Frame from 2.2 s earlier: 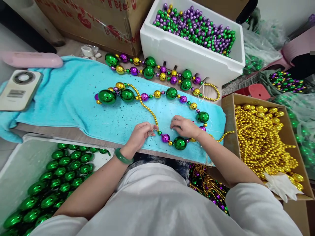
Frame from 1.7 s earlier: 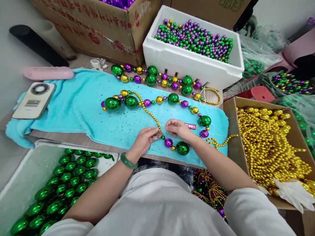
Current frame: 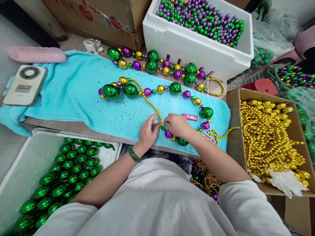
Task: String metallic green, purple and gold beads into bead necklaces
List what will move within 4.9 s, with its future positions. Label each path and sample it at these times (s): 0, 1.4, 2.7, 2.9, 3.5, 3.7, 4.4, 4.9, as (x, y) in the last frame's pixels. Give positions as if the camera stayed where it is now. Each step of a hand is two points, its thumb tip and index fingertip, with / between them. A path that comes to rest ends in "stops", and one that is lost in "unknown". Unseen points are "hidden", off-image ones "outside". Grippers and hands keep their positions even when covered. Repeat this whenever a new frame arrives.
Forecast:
left hand: (159, 124)/(158, 114) (153, 129)/(155, 131) (161, 121)/(158, 124) (160, 122)/(156, 125) (161, 117)/(162, 117) (163, 118)/(164, 111) (166, 120)/(166, 122) (166, 119)/(166, 120)
right hand: (166, 123)/(164, 126) (170, 120)/(168, 118) (165, 115)/(171, 117) (162, 117)/(169, 117) (169, 114)/(174, 118) (176, 119)/(177, 121) (166, 115)/(167, 117) (165, 121)/(165, 120)

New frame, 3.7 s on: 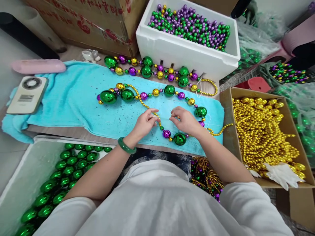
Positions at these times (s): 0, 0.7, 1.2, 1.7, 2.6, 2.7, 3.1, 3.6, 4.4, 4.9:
green, purple and gold bead necklace: (144, 96) (145, 97) (144, 97) (144, 97) (144, 96) (144, 96) (144, 96) (145, 96) (146, 96) (186, 95)
left hand: (159, 119)/(159, 112) (161, 121)/(162, 123) (161, 120)/(161, 121) (162, 121)/(161, 120) (158, 119)/(160, 114) (159, 119)/(161, 115) (158, 119)/(161, 117) (154, 116)/(151, 117) (152, 108)/(149, 110) (156, 110)/(154, 106)
right hand: (171, 119)/(172, 121) (162, 116)/(162, 118) (161, 122)/(161, 121) (163, 126)/(161, 127) (162, 121)/(161, 119) (162, 121)/(159, 119) (161, 121)/(161, 121) (173, 113)/(174, 112) (155, 121)/(154, 118) (151, 111)/(159, 115)

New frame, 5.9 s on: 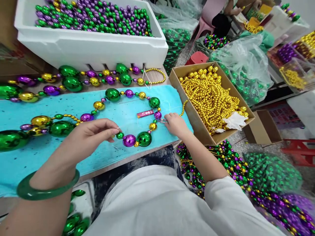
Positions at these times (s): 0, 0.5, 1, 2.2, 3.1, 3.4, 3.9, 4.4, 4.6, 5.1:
green, purple and gold bead necklace: (99, 106) (76, 119) (71, 119) (80, 118) (80, 116) (76, 116) (70, 123) (85, 128) (87, 128) (91, 129)
small pink scissors: (163, 121) (166, 118) (133, 130) (169, 128) (173, 129) stops
pink lighter: (145, 114) (145, 114) (145, 114) (145, 114) (142, 112) (146, 112) (117, 112) (116, 122) (116, 121) (118, 126)
left hand: (119, 130)/(117, 133) (119, 123)/(118, 126) (117, 125)/(119, 129) (124, 130)/(127, 125) (114, 131)/(117, 130) (110, 125)/(112, 124) (75, 127)/(80, 123) (93, 129)/(92, 123) (94, 129)/(92, 124) (99, 130)/(96, 124)
right hand: (167, 123)/(165, 120) (165, 122)/(161, 117) (127, 132)/(129, 131) (155, 136)/(161, 138) (143, 112)/(144, 113) (143, 114)/(153, 116) (111, 115)/(112, 120) (106, 113)/(114, 129) (105, 114)/(114, 130) (106, 119)/(115, 130)

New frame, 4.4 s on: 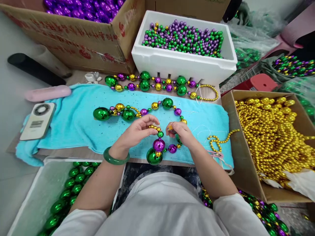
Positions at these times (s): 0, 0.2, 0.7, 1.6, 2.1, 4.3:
pink lighter: (171, 128) (169, 128) (167, 131) (168, 132) (167, 132) (200, 126)
right hand: (173, 122)/(167, 135) (171, 122)/(167, 134) (167, 125)/(167, 135) stops

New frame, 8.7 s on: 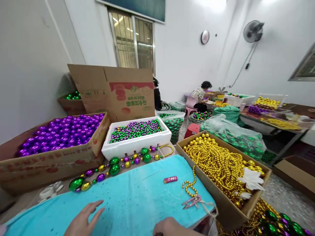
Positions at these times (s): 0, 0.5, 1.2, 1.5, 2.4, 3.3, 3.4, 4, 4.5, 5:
long beading needle: (153, 174) (153, 174) (153, 174) (153, 174) (153, 174) (153, 174) (153, 174) (132, 168) (113, 163) (119, 185)
thin white thread: (176, 195) (176, 195) (176, 195) (174, 190) (182, 175) (170, 146) (171, 149) (173, 158) (180, 188) (154, 193)
left hand: (105, 206)/(105, 203) (130, 203)/(145, 188) (144, 202)/(147, 196) (137, 197)/(137, 196) (141, 199)/(141, 199) (154, 177)/(155, 175) (153, 174)/(155, 172) (148, 168)/(150, 165) (112, 162)/(113, 160) (114, 180)/(116, 176)
right hand: outside (142, 203)/(142, 200) (150, 215)/(147, 214) (176, 181)/(174, 182) (179, 168)/(181, 169) (169, 139)/(172, 140) unknown

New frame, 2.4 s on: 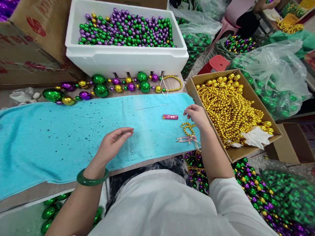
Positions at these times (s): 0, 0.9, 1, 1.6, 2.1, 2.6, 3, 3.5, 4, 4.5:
long beading needle: (149, 108) (149, 108) (149, 108) (112, 94) (65, 77) (71, 124) (62, 125) (79, 131) (80, 132) (87, 131)
thin white thread: (186, 118) (198, 69) (194, 79) (186, 99) (177, 127) (149, 125) (153, 129) (136, 120) (131, 119) (131, 118)
left hand: (132, 133)/(134, 130) (152, 112)/(153, 110) (151, 108)/(153, 106) (145, 100)/(148, 98) (85, 80)/(84, 76) (88, 106)/(91, 102) (104, 115)/(109, 111) (129, 120)/(132, 117) (130, 121)/(133, 117) (131, 122)/(135, 117)
right hand: (185, 111)/(187, 112) (206, 44)/(213, 50) unknown

